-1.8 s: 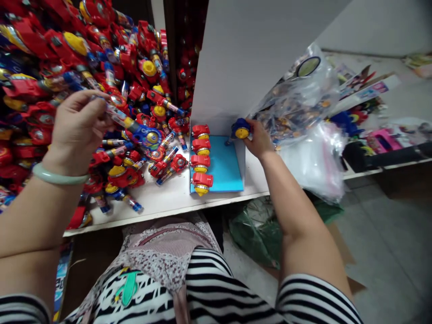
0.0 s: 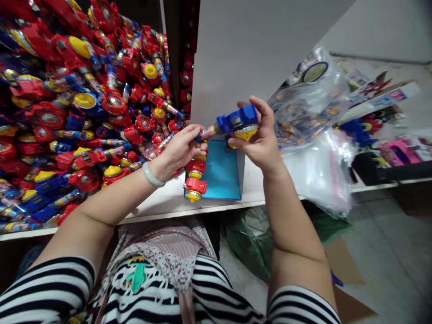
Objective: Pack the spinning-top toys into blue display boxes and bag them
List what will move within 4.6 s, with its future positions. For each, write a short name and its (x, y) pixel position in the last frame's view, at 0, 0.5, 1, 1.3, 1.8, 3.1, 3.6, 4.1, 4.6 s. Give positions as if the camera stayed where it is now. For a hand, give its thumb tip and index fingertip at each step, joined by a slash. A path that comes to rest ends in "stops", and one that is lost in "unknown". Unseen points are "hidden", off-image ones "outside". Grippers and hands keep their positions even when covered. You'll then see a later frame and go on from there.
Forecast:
blue spinning-top toy: hidden hidden hidden (236, 138) hidden hidden hidden hidden (224, 141)
blue spinning-top toy: (238, 122) (219, 138) (223, 136) (225, 139) (222, 142) (221, 135) (218, 137) (214, 143) (218, 138)
left hand: (205, 127)/(203, 133) (167, 119)/(164, 121) (198, 140)/(201, 134) (222, 141)/(226, 131) (219, 137)/(219, 133) (217, 130)/(220, 128) (215, 132)/(217, 129) (215, 137)/(218, 135) (62, 123)/(66, 119)
right hand: (224, 137)/(246, 96) (216, 145)/(218, 125) (214, 144)/(217, 126) (216, 144)/(221, 127) (216, 145)/(217, 129) (216, 141)/(218, 125) (214, 143)/(216, 128) (209, 148)/(216, 133) (214, 143)/(217, 115)

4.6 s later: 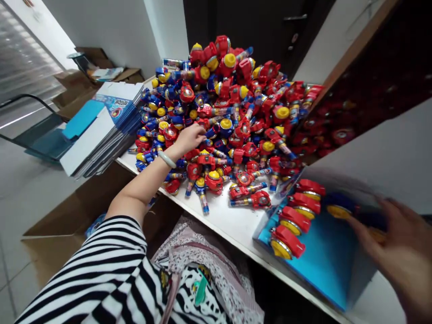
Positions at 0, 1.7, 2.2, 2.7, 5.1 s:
blue spinning-top toy: (375, 225) (384, 235) stops
blue spinning-top toy: hidden (390, 268) (330, 236) hidden (329, 219)
right hand: (343, 214)/(368, 185) (358, 254)/(418, 263) (324, 236)/(338, 223) unknown

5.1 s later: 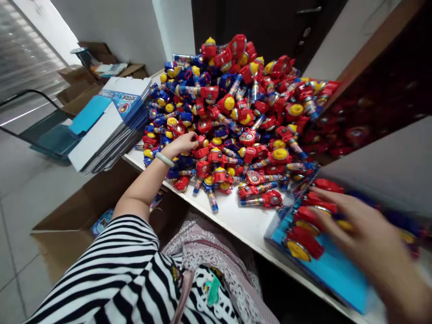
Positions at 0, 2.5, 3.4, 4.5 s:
blue spinning-top toy: hidden (310, 202) (337, 284) (344, 287)
left hand: (200, 144)/(199, 137) (342, 206)/(345, 203) (251, 187)/(253, 181) (200, 154)/(199, 152)

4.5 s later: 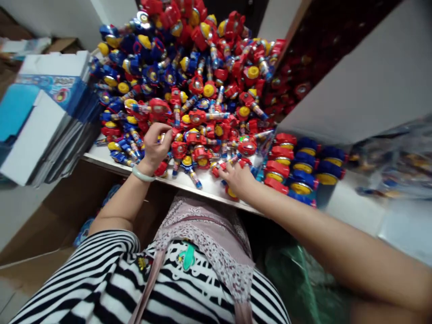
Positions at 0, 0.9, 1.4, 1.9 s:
red spinning-top toy: (233, 180) (397, 198) (336, 197) (314, 192)
red spinning-top toy: (158, 112) (162, 104) (240, 139) (238, 142)
left hand: (168, 129)/(168, 128) (180, 124)/(172, 114) (268, 171)/(262, 164) (270, 169)/(262, 162)
right hand: (230, 179)/(220, 172) outside/(415, 182) (344, 205)/(383, 198) (322, 205)/(331, 187)

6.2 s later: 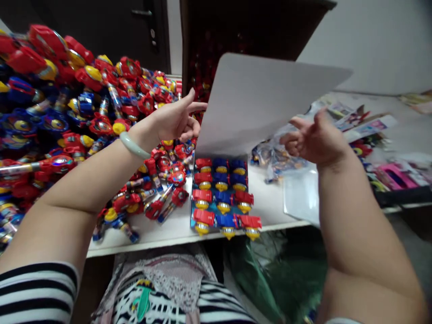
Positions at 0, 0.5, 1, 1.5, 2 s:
left hand: (195, 88)/(199, 114) (211, 179)/(201, 147) (198, 205)/(205, 180) (188, 206)/(196, 184) (196, 205)/(198, 177)
right hand: (319, 110)/(278, 124) (259, 180)/(263, 162) (256, 208)/(258, 181) (252, 211)/(253, 189) (251, 211)/(254, 188)

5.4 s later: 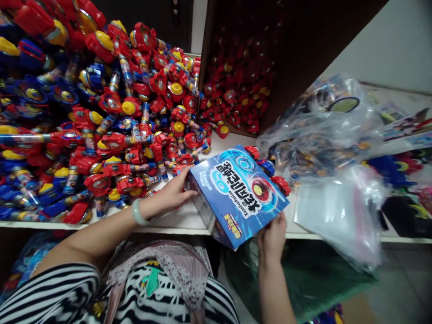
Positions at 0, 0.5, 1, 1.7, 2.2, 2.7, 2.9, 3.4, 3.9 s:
blue spinning-top toy: (267, 167) (244, 164) (244, 164) (244, 164) (244, 164) (244, 164) hidden hidden hidden
red spinning-top toy: (252, 153) (226, 162) (226, 162) (226, 162) (226, 162) hidden hidden hidden hidden
blue display box: (238, 195) (247, 205) (213, 200) (221, 208) stops
clear plastic bag: (339, 212) (339, 212) (339, 212) (340, 211) (347, 193) (224, 199) (225, 149) (198, 151) (228, 153)
left hand: (196, 192)/(194, 165) (195, 225)/(199, 206) (166, 211)/(174, 212) (157, 214)/(168, 210) (162, 207)/(177, 196) (219, 173)/(220, 173) (177, 147)/(174, 164) (197, 218)/(205, 184) (172, 144)/(180, 144)

